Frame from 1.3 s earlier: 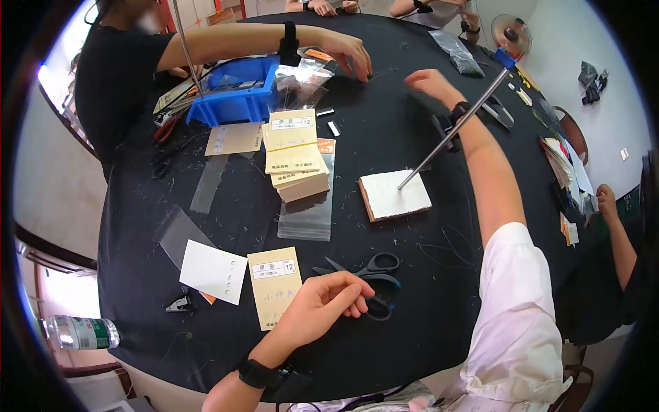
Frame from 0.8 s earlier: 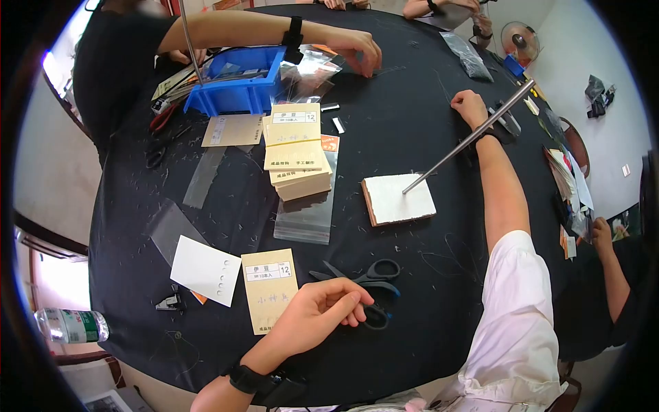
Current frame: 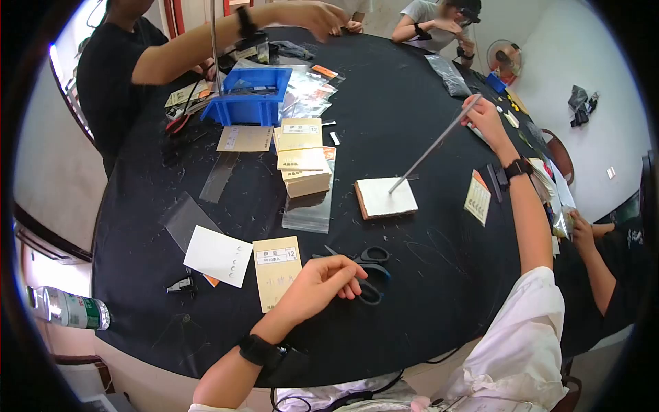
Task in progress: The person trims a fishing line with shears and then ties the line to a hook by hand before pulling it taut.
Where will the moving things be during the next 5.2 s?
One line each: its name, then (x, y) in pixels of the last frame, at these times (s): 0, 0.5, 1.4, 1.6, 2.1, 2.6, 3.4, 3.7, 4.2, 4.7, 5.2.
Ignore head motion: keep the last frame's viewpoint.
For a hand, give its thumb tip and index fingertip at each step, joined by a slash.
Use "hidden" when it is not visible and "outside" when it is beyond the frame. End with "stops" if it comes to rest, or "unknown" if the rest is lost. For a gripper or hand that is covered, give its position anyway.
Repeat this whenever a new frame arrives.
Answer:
thin fishing line with hooks: (460, 119) (487, 242) (378, 281) (385, 300) (344, 299) (342, 300) (340, 291) (348, 296) (351, 299) (351, 309) (359, 298)
left hand: (353, 269)/(363, 277) (356, 277)/(368, 279) (366, 293)/(404, 315) (388, 313)/(389, 333) (348, 274)/(356, 299) (324, 265)/(338, 290) (326, 261)/(364, 243) (340, 269)/(375, 250) (351, 283)/(390, 270) (364, 292)/(396, 280) (345, 273)/(380, 251)
right hand: (465, 105)/(464, 108) (503, 234)/(501, 235) (393, 272)/(390, 267) (394, 266)/(390, 262) (380, 286)/(366, 281) (362, 321)/(356, 305) (368, 304)/(362, 296) (365, 305)/(361, 297) (361, 309)/(356, 303) (359, 316)/(353, 309) (369, 311)/(360, 303)

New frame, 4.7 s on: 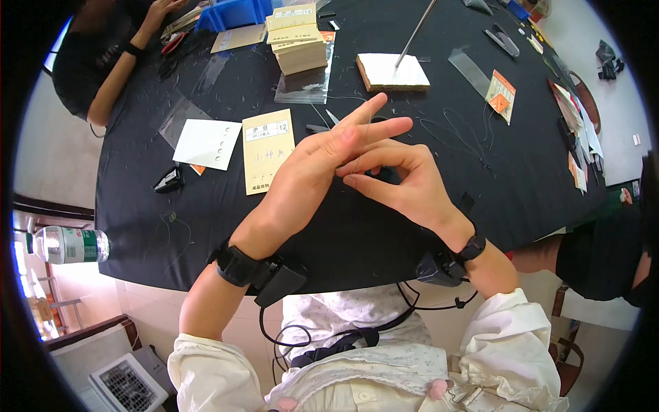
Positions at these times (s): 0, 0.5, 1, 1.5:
thin fishing line with hooks: (341, 165) (349, 147) (371, 147) (375, 152)
left hand: (347, 120)/(398, 126) (322, 98)/(374, 90) (359, 137)/(374, 138) (367, 147)/(378, 147)
right hand: (356, 183)/(347, 173) (366, 171)/(354, 160) (391, 161)/(377, 153) (391, 167)/(379, 158)

